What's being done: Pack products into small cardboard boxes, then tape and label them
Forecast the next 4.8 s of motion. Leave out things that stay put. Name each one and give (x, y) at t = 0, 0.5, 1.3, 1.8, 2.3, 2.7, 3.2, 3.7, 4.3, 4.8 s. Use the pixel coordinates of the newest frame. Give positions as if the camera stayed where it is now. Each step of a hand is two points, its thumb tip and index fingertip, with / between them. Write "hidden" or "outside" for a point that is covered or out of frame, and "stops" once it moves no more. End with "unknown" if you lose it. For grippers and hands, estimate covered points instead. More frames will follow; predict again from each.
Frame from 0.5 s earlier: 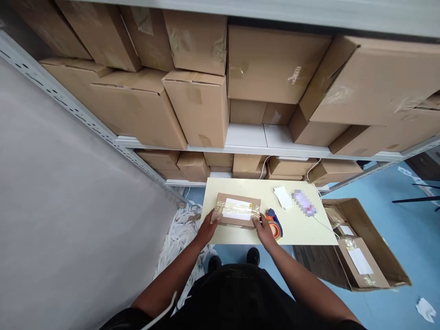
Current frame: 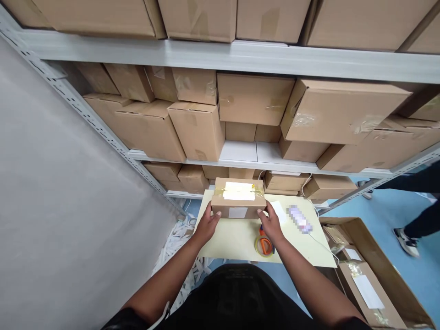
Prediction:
small brown cardboard box: (239, 198) (230, 217) (227, 213) stops
tape dispenser with yellow roll: (265, 243) (265, 243) (267, 229) (252, 156) (246, 151) (242, 147) stops
left hand: (219, 212)/(217, 200) (213, 226)/(211, 224) (204, 226)/(205, 232) (204, 226)/(205, 232) (197, 226)/(199, 230) (204, 212)/(205, 214) (256, 221)/(257, 222) (279, 216)/(280, 215) (280, 205)/(277, 202) (276, 205)/(273, 202)
right hand: (259, 211)/(261, 200) (248, 233)/(249, 223) (272, 232)/(273, 232) (256, 157)/(260, 156) unknown

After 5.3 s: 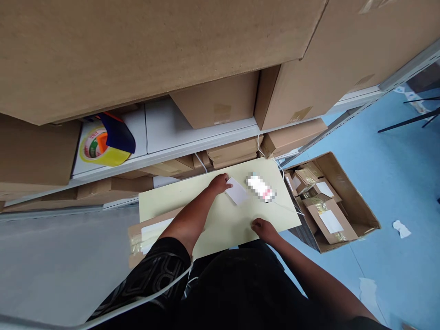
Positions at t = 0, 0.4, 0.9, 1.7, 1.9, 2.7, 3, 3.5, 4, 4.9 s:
white shipping label: (236, 192) (234, 188) (234, 187) (244, 222) (247, 228) (179, 253) (140, 296) (132, 310) (135, 287) (149, 249)
left hand: (231, 185)/(228, 182) (229, 181)/(228, 181) (237, 205)/(236, 207) (234, 197)/(242, 188) (237, 195)/(241, 189) (134, 277)/(148, 274) outside/(87, 319) outside (99, 316)/(109, 308) unknown
right hand: (253, 226)/(252, 228) (253, 227)/(252, 229) (252, 208)/(251, 214) (248, 222)/(251, 226) (253, 227)/(256, 233) (165, 257)/(182, 249) (114, 304)/(141, 287) (101, 322)/(128, 304) (115, 305)/(126, 295) (136, 264)/(143, 258)

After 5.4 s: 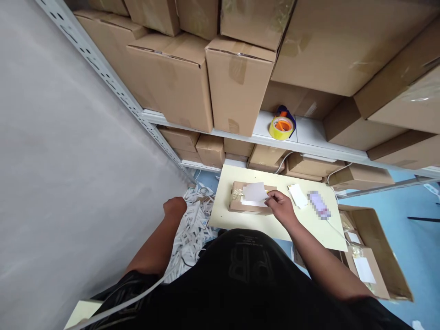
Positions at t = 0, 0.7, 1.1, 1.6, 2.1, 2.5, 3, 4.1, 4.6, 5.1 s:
small brown cardboard box: (250, 200) (250, 200) (250, 200) (250, 200) (253, 198) (258, 199) (320, 203) (391, 235) (362, 262) (367, 267)
white shipping label: (255, 192) (263, 196) (261, 193) (258, 194) (258, 196) (271, 200) (383, 228) outside outside hidden
left hand: (184, 205)/(181, 206) (244, 191)/(241, 195) (247, 190)/(244, 194) (244, 195)/(244, 193) (240, 198)/(241, 190) (248, 198)/(247, 192) (330, 203)/(322, 195) outside/(427, 215) (403, 209)/(389, 211) (363, 243)/(352, 241)
right hand: (268, 199)/(266, 199) (276, 199)/(272, 192) (270, 190)/(268, 191) (267, 196)/(265, 191) (269, 201)/(271, 193) (284, 202)/(281, 200) (377, 228)/(360, 221) unknown

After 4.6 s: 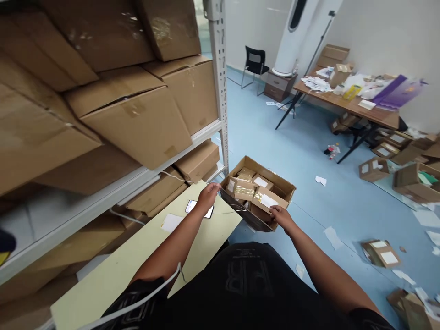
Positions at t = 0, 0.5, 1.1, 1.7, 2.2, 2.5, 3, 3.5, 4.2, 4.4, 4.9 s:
white shipping label: (269, 202) hidden hidden hidden hidden hidden hidden hidden hidden (263, 220) (263, 220)
left hand: (219, 184)/(221, 187) (202, 266)/(205, 261) outside unknown
right hand: (269, 208)/(268, 209) (254, 213)/(252, 213) outside/(198, 327) outside unknown

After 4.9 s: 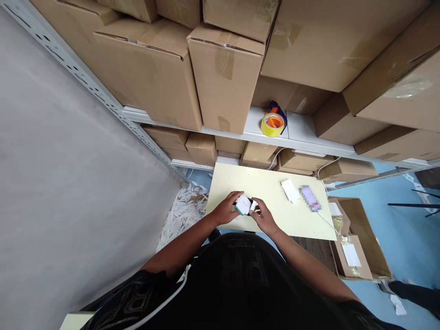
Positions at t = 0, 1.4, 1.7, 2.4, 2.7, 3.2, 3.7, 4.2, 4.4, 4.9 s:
green and pink product box: (244, 205) (252, 206) (252, 205) (248, 189) (245, 186) (236, 203) hidden hidden hidden hidden
white bottle with metal lid: hidden (250, 211) (250, 206) (251, 191) (237, 193) (249, 200) (248, 196) (264, 199) (267, 199) (265, 204)
left hand: (242, 209)/(244, 193) (248, 213)/(249, 213) unknown
right hand: (250, 212)/(252, 200) (252, 219)/(252, 201) (251, 220)/(250, 203) (246, 203)/(248, 187) (244, 201)/(250, 180) (259, 211)/(249, 201) (254, 213)/(250, 202) (269, 219)/(266, 205) (274, 220)/(271, 205) (280, 207)/(277, 192)

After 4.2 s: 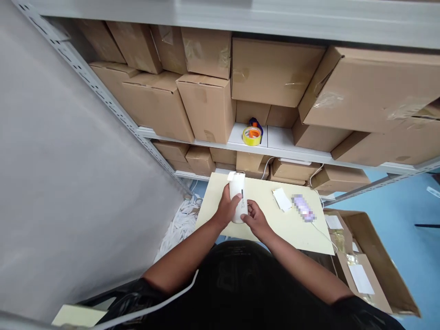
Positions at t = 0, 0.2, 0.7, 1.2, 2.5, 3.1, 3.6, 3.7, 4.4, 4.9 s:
white bottle with metal lid: (238, 196) (241, 197) (239, 200) (246, 194) (230, 201) hidden hidden hidden hidden hidden
left hand: (240, 195)/(235, 186) (246, 198)/(238, 187) (244, 202)/(234, 192) (228, 196)/(227, 191) (223, 197)/(223, 201) (228, 199)/(230, 199) (230, 191)/(232, 185) (229, 199)/(232, 194) (229, 198)/(231, 199) (227, 203)/(230, 202)
right hand: (240, 214)/(242, 203) (245, 215)/(247, 204) (250, 203)/(253, 192) (245, 186)/(254, 178) (228, 207)/(230, 195) (239, 202)/(238, 199) (237, 200)/(239, 191) (238, 200)/(240, 190) (236, 200)/(235, 192) (234, 203)/(234, 195)

